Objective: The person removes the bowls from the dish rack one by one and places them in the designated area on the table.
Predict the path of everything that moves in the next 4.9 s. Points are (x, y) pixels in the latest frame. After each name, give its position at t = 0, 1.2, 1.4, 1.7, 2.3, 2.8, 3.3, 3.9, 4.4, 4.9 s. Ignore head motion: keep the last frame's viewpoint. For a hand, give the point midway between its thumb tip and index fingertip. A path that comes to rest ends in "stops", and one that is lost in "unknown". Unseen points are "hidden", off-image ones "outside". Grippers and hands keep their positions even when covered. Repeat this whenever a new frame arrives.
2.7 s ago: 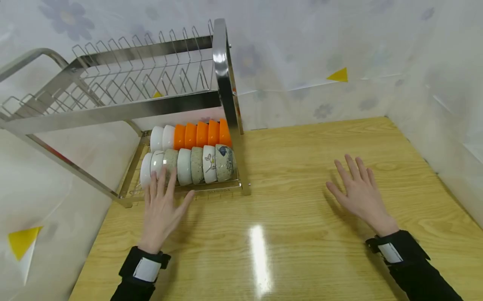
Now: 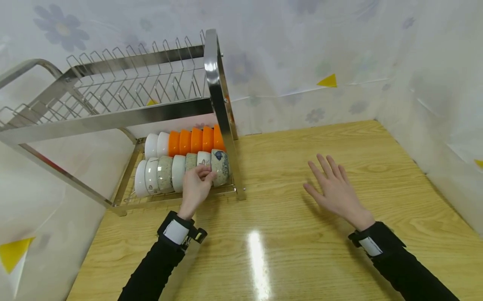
gray-green bowl with blue motif: (220, 167) (215, 159) (214, 156) (216, 146) (237, 141) (246, 150) (248, 154) (259, 154) (283, 153) (301, 151)
left hand: (217, 171) (209, 160) (210, 156) (214, 147) (228, 149) (234, 159) (237, 165) (236, 162) (229, 166) (222, 166)
right hand: (310, 175) (311, 174) (309, 174) (304, 168) (281, 159) (266, 152) (260, 156) (273, 160) (298, 157) (314, 155)

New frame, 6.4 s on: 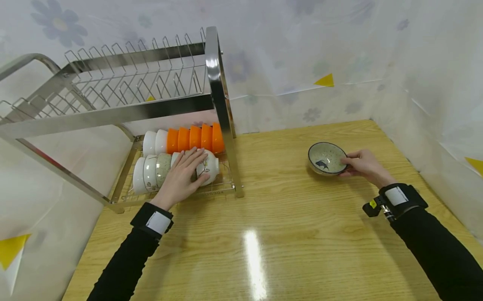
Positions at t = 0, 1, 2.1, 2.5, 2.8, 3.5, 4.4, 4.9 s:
right hand: (341, 160) (340, 161) (345, 159) (345, 158) (347, 155) (346, 141) (343, 143) (341, 144)

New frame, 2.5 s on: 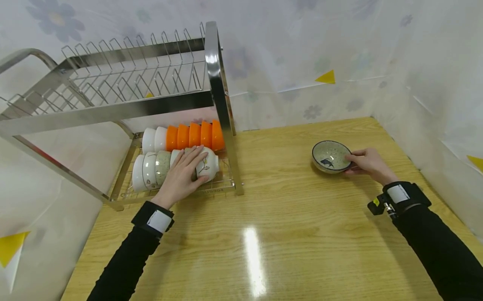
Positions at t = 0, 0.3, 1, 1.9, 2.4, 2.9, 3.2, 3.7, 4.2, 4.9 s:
right hand: (346, 156) (348, 153) (347, 139) (344, 141) (342, 142) (341, 142) (340, 143) (339, 143) (341, 144) (343, 143)

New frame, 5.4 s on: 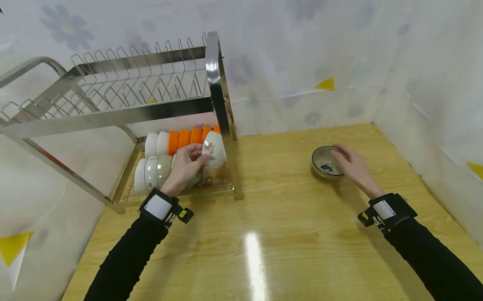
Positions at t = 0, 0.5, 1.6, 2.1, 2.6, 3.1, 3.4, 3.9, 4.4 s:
white bowl with leaf pattern: (215, 150) (223, 146) (241, 146) (245, 151) (265, 150) (292, 148) (305, 146) (324, 146) (332, 152)
left hand: (211, 151) (218, 148) (232, 160) (236, 162) (220, 154) (211, 156) (208, 156) unknown
right hand: (336, 148) (309, 151) (259, 150) (259, 159) (281, 157) (308, 155) (320, 154) (338, 153) (348, 159)

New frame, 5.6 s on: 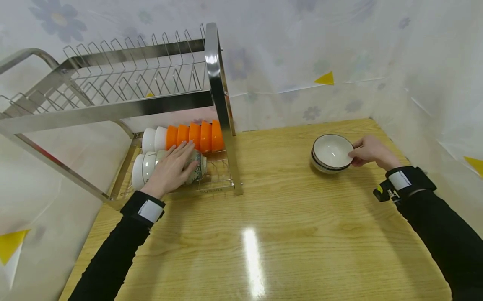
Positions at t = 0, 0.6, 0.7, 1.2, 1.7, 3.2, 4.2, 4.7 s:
white bowl with leaf pattern: (333, 152) (333, 152) (333, 152) (336, 151) (338, 150) stops
right hand: (351, 154) (350, 153) (350, 153) (355, 151) (358, 149) (362, 148) stops

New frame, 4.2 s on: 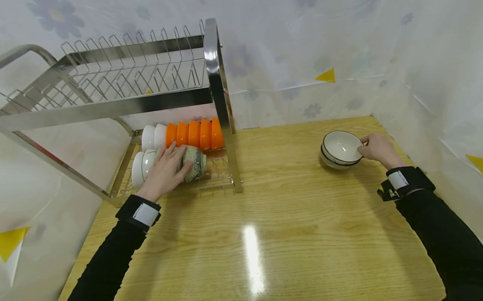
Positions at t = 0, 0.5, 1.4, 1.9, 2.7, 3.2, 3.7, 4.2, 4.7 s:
green bowl with patterned band: (194, 163) (194, 163) (194, 163) (194, 164) (194, 163) (194, 163) (195, 163) (195, 162) (203, 155)
right hand: (364, 145) (364, 145) (363, 145) (362, 145) (360, 139) (359, 139) (357, 138) (351, 137) (334, 139)

